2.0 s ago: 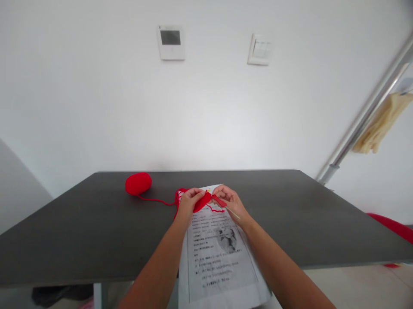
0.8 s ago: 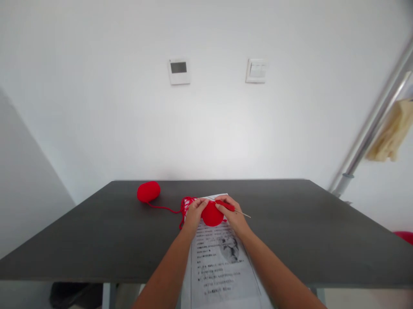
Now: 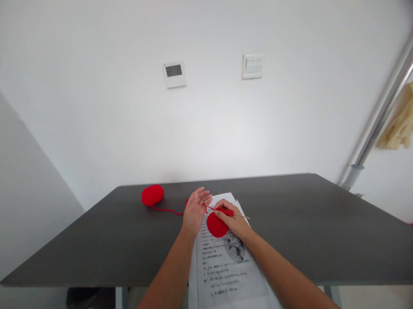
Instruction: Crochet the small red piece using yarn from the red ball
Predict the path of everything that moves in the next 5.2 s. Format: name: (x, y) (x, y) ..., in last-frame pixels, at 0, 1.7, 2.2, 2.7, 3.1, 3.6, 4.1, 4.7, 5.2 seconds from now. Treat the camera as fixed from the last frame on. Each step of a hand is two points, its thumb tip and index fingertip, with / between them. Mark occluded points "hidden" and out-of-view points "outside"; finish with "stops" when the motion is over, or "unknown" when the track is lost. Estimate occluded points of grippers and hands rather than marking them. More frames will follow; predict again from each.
small red crochet circle: (217, 224) (219, 218) (219, 218) (221, 217) (220, 219) stops
crochet hook with red grip: (228, 212) (235, 210) (235, 210) (237, 209) (235, 211) (235, 212) (236, 211) stops
left hand: (198, 195)/(203, 190) (210, 198)/(220, 203) (211, 198)/(220, 197) (220, 206)/(219, 196) stops
right hand: (217, 212)/(216, 213) (221, 206)/(221, 206) stops

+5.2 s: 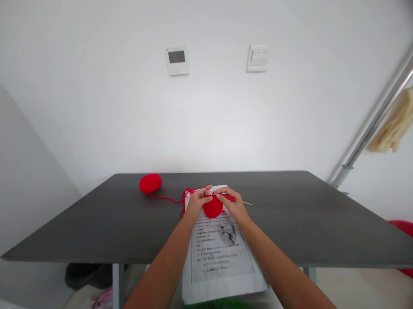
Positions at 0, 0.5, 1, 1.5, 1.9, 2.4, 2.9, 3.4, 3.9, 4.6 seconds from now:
small red crochet circle: (213, 207) (213, 201) (217, 201) (223, 195) (222, 195) (214, 205) (213, 208) (210, 209) (213, 203) (213, 202)
crochet hook with red grip: (230, 197) (232, 196) (235, 194) (244, 192) (243, 193) (233, 195) (230, 197) stops
left hand: (214, 198)/(213, 187) (205, 187)/(208, 190) (185, 189)/(185, 182) (188, 193)/(190, 185) (193, 196)/(195, 188) (201, 192)/(203, 189) (204, 189)/(204, 189) (201, 186)/(202, 180) (206, 190)/(208, 194) (209, 192)/(213, 196)
right hand: (218, 194)/(215, 195) (220, 192)/(217, 193) (224, 190)/(222, 191) (234, 186)/(232, 186) (232, 186)/(230, 186) (221, 193)/(219, 194) (219, 195)/(216, 196) (217, 196)/(214, 198) (220, 192)/(217, 194) (220, 193)/(217, 194)

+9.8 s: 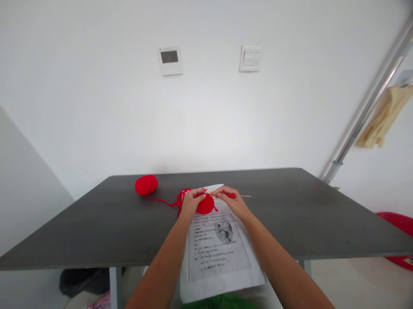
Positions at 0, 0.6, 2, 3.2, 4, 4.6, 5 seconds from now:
crochet hook with red grip: (230, 195) (227, 197) (215, 207) (220, 203) (222, 200) (221, 203) (219, 207)
right hand: (218, 194)/(214, 195) (215, 195)/(210, 196) (208, 202)/(201, 203) (211, 199)/(206, 200) (212, 196)/(208, 199) (211, 198)/(208, 201) (211, 201)/(206, 203)

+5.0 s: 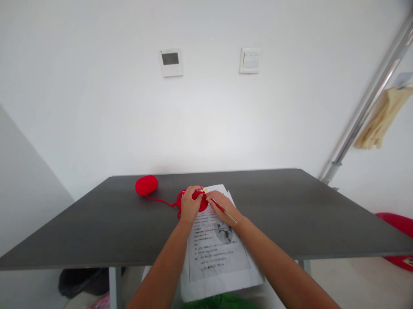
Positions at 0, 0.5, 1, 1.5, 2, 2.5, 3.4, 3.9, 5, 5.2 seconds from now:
crochet hook with red grip: (219, 207) (223, 202) (223, 201) (224, 203) (222, 205) (215, 211) (223, 198) (229, 196) stops
right hand: (211, 201)/(206, 203) (213, 197)/(210, 200) (212, 196)/(210, 200) (213, 197)/(209, 197) (212, 200)/(208, 198) (207, 202)/(202, 200) (213, 196)/(210, 197) stops

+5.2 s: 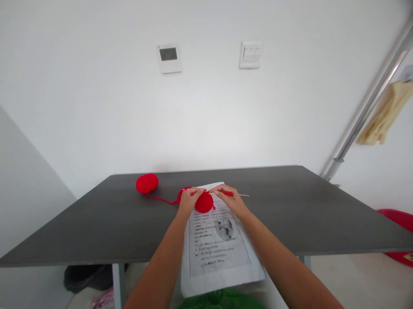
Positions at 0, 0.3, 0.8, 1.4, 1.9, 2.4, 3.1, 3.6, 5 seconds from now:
small red crochet circle: (204, 203) (204, 203) (205, 204) (205, 203) (202, 206) (200, 204) (196, 202) (193, 204) (202, 207)
crochet hook with red grip: (227, 193) (228, 193) (226, 194) (217, 205) (220, 203) (224, 199) (229, 191) stops
left hand: (204, 189)/(206, 191) (202, 187)/(204, 186) (209, 194)/(207, 183) (208, 192)/(204, 184) (207, 196)/(210, 190) (207, 194)/(208, 186) (201, 193)/(205, 184) (200, 195)/(206, 187) (208, 198)/(209, 186)
right hand: (215, 191)/(211, 192) (215, 191)/(212, 193) (214, 192)/(211, 194) (208, 198)/(205, 197) (209, 198)/(205, 196) (211, 196)/(209, 196) (216, 190)/(214, 191) stops

